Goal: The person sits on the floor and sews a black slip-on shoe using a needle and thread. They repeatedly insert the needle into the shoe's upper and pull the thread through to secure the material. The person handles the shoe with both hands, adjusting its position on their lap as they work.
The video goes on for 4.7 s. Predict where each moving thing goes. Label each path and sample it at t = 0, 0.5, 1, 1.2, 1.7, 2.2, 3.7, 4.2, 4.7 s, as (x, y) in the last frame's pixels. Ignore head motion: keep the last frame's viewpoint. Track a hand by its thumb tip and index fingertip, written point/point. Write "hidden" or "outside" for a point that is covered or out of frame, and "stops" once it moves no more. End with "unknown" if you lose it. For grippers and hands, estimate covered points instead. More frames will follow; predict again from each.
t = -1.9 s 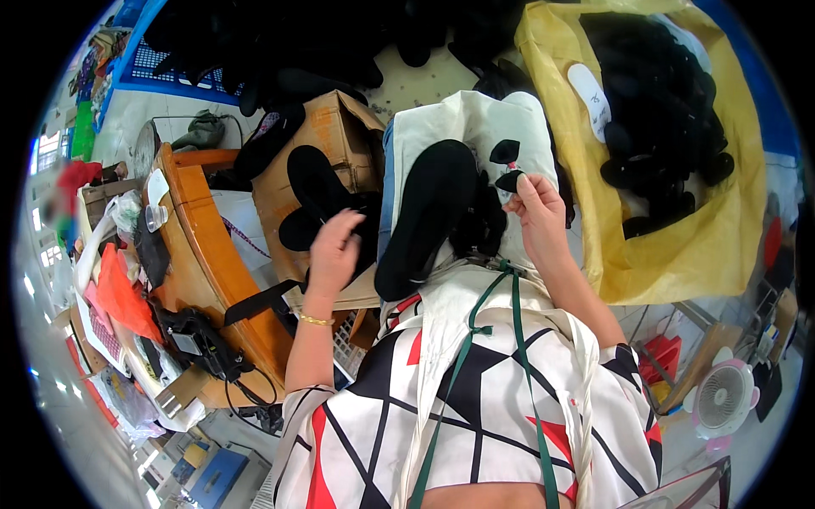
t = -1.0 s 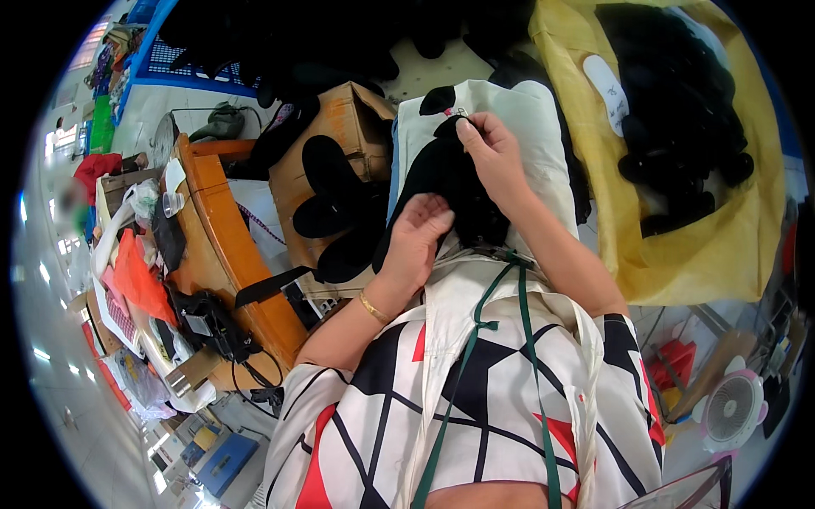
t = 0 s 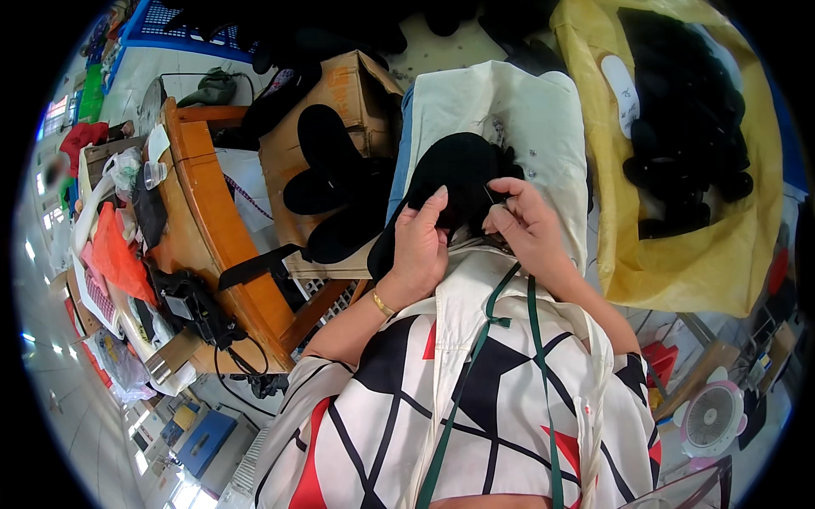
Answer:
black slip-on shoe: (430, 188) (435, 190) (433, 191) (434, 192) (434, 194) (433, 195) (497, 173) (493, 168) (487, 164)
small black bow with pink charm: (442, 205) (446, 203) (447, 202) (448, 203) (450, 206) (451, 204) (487, 204) (482, 213) (485, 214)
sewing needle with black thread: (488, 192) (485, 197) (459, 195) (460, 195) (464, 197) (462, 196) hidden (584, 194) (499, 216)
left hand: (441, 193)/(444, 186) (448, 190)/(455, 191) (446, 192)/(450, 190) (447, 193)/(452, 191) (451, 200)/(460, 198) (447, 191)/(450, 200) (504, 205)/(498, 206) (498, 218)/(487, 211) (483, 200)/(488, 204)
right hand: (493, 211)/(489, 201) (496, 212)/(492, 210) (476, 208)/(473, 201) (478, 209)/(473, 203) (478, 207)/(474, 204) (476, 206)/(473, 201) (558, 184)/(548, 189) (592, 192)/(583, 189) (514, 230)/(510, 221)

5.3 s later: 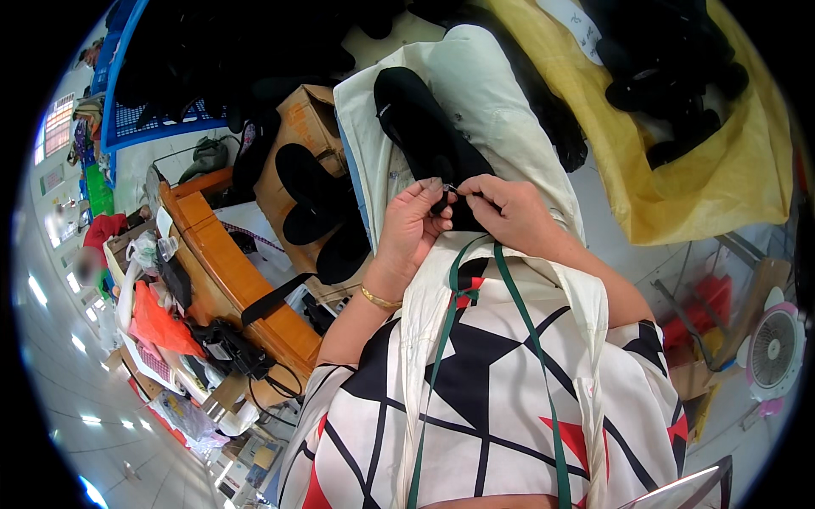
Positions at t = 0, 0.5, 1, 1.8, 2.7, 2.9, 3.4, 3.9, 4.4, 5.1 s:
black slip-on shoe: (434, 145) (433, 136) (436, 134) (430, 140) (432, 140) (424, 142) (418, 169) stops
small black bow with pink charm: (442, 193) (460, 187) (471, 196) (458, 201) (457, 213) (445, 206) (433, 225) (433, 232) stops
sewing needle with black thread: (453, 190) hidden hidden (489, 136) (490, 164) (508, 154) (431, 201) (435, 221) stops
left hand: (433, 181)/(442, 183) (445, 191)/(447, 179) (461, 202)/(465, 191) (460, 202)/(457, 193) (458, 219)/(453, 206) (444, 209)/(439, 196) (424, 242)/(427, 230) (424, 252)/(427, 236) stops
right hand: (474, 199)/(466, 190) (475, 201)/(470, 196) (483, 201)/(480, 198) (486, 178)/(478, 166) (491, 158)/(493, 169) (515, 128)/(513, 147) (444, 212)/(444, 211) (456, 225)/(447, 218) (456, 224)/(445, 216) (445, 219)/(438, 214)

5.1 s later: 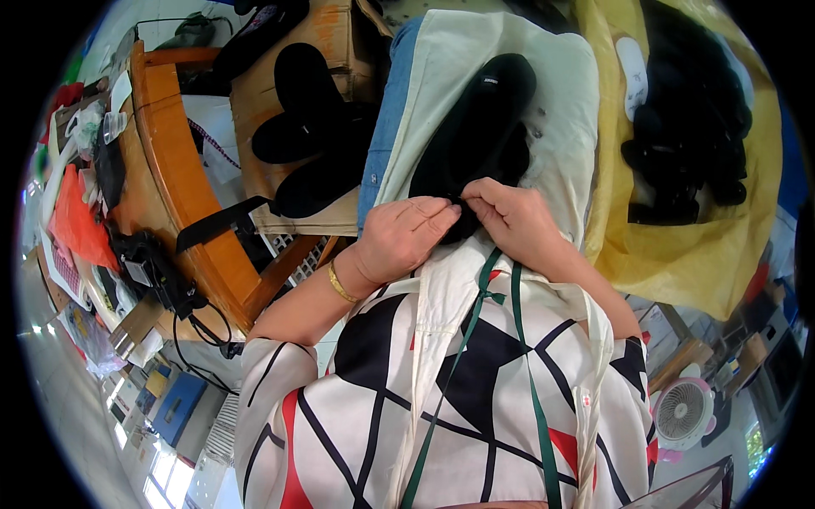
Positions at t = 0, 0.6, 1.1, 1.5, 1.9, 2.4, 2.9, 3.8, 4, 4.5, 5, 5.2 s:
sewing needle with black thread: (460, 199) (461, 197) (438, 182) (471, 149) (522, 113) (488, 156) (464, 203) (457, 200) (456, 197) (455, 194) (442, 181) (434, 184)
left hand: (445, 225)/(455, 213) (449, 224)/(457, 212) (442, 229)/(455, 215) (446, 219)/(455, 207) (450, 210)/(456, 197) (451, 207)/(450, 187) (445, 208)/(444, 196) (425, 206)/(440, 197) (429, 208)/(442, 197) (439, 210)/(439, 195) (437, 213)/(448, 199) (433, 215)/(449, 201)
right hand: (477, 202)/(471, 193) (475, 203)/(473, 192) (460, 190)/(456, 176) (476, 134)/(470, 147) (526, 129)/(513, 135) (508, 161)/(509, 156) (489, 214)/(480, 203) (472, 214)/(475, 203) (467, 210)/(476, 205) (467, 202)/(474, 192) (460, 183)/(462, 182) (449, 185)/(453, 180)

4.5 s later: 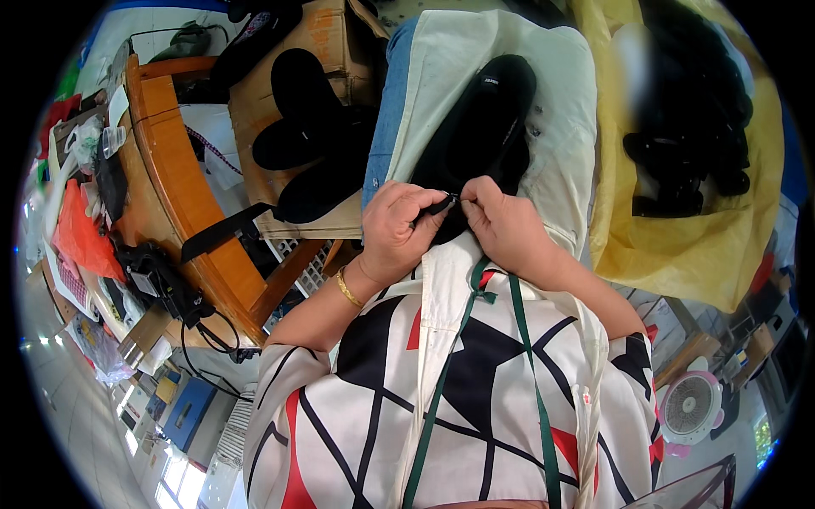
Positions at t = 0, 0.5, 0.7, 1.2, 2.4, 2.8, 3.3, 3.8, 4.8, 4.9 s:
black slip-on shoe: (474, 143) (475, 136) (475, 135) (477, 129) (477, 138) (474, 142) (470, 143) (471, 149) (417, 143) (422, 151)
small black bow with pink charm: (451, 200) (453, 207) (447, 212) hidden (452, 207) (456, 205) (455, 202) (457, 198) (367, 121) (373, 113)
sewing needle with black thread: (456, 196) (442, 184) (434, 187) hidden hidden (454, 136) (462, 124) (491, 81) (465, 95) (463, 96)
left hand: (440, 213)/(440, 198) (438, 216)/(449, 201) (435, 217)/(449, 204) (434, 219)/(453, 207) (444, 214)/(444, 195) (443, 215)/(447, 198) (444, 209)/(447, 194) (450, 202)/(445, 190) (338, 57)/(358, 49) (368, 51)/(386, 48)
right hand: (468, 203)/(475, 194) (460, 185)/(462, 184) (449, 188)/(453, 182) (447, 191)/(454, 188) (443, 124)/(443, 147) (465, 128)/(463, 148) (466, 132)/(464, 150) (504, 86)/(494, 96) (454, 120)/(456, 99) (438, 123)/(455, 109)

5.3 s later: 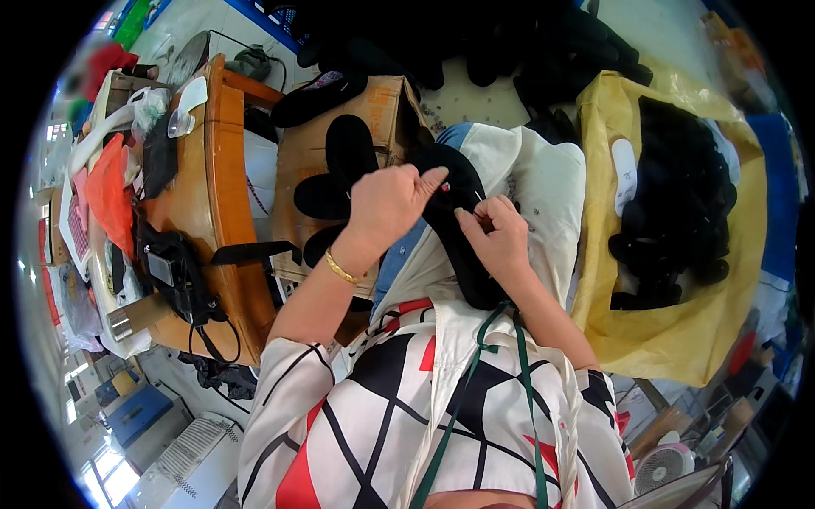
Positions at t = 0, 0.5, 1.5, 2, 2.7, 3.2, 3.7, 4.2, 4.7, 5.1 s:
small black bow with pink charm: (446, 187) (444, 191) (430, 187) (432, 193) (432, 196) (435, 196) (439, 195) (438, 199) (435, 202) hidden
sewing needle with black thread: (478, 196) (480, 210) (477, 209) (447, 197) (447, 195) (449, 194) (465, 181) (483, 167) (502, 153) hidden
left hand: (445, 173)/(413, 190) (448, 165)/(424, 183) (439, 185)/(430, 191) (437, 185)/(433, 189) (436, 184)/(430, 196) (437, 184)/(434, 191) (439, 183)/(440, 190) (443, 185)/(440, 193) (444, 186)/(436, 196) (431, 188)/(427, 196)
right hand: (459, 214)/(479, 222) (474, 220)/(489, 235) (481, 224)/(480, 219) (462, 212)/(461, 206) (458, 205)/(459, 201) (462, 199)/(461, 197) (459, 196)/(463, 190) (451, 172)/(453, 172) (506, 149)/(500, 160) (457, 205)/(472, 194)

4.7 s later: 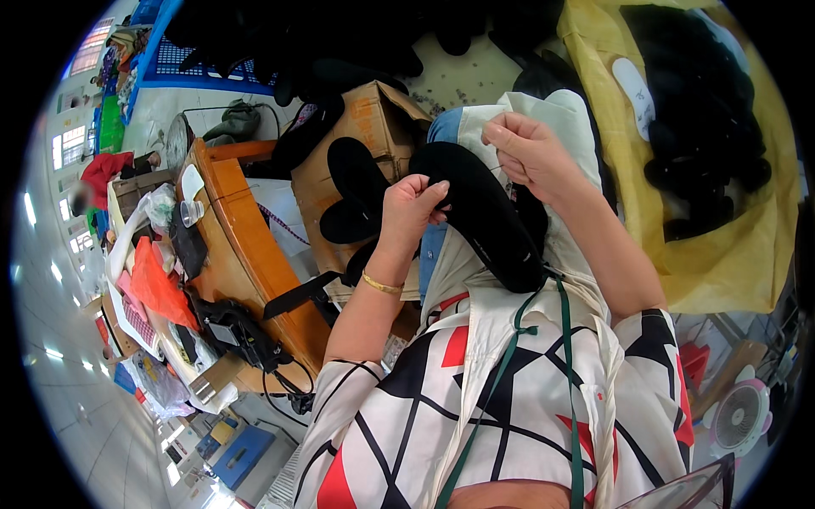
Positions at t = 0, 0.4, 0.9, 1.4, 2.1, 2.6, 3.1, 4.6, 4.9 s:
black slip-on shoe: (484, 216) (477, 227) (487, 216) (494, 219) (485, 252) (496, 271) (490, 274) stops
small black bow with pink charm: (443, 200) hidden hidden hidden hidden (517, 229) stops
sewing needle with black thread: (485, 132) hidden hidden hidden (527, 234) hidden hidden hidden hidden
left hand: (446, 181)/(442, 193) (436, 186)/(435, 195) (448, 182)/(439, 186) (474, 193)/(466, 174) (496, 211)/(517, 202) (513, 234)/(522, 223) (518, 246)/(508, 242) (515, 241)/(506, 240) (521, 234)/(503, 234)
right hand: (487, 128)/(486, 140) (463, 198)/(475, 180) (474, 204)/(495, 208) (473, 179)/(494, 192) (525, 240)/(542, 248) (575, 240)/(572, 237) (535, 257)/(537, 251) (542, 222)/(543, 221) (543, 223)/(544, 222)

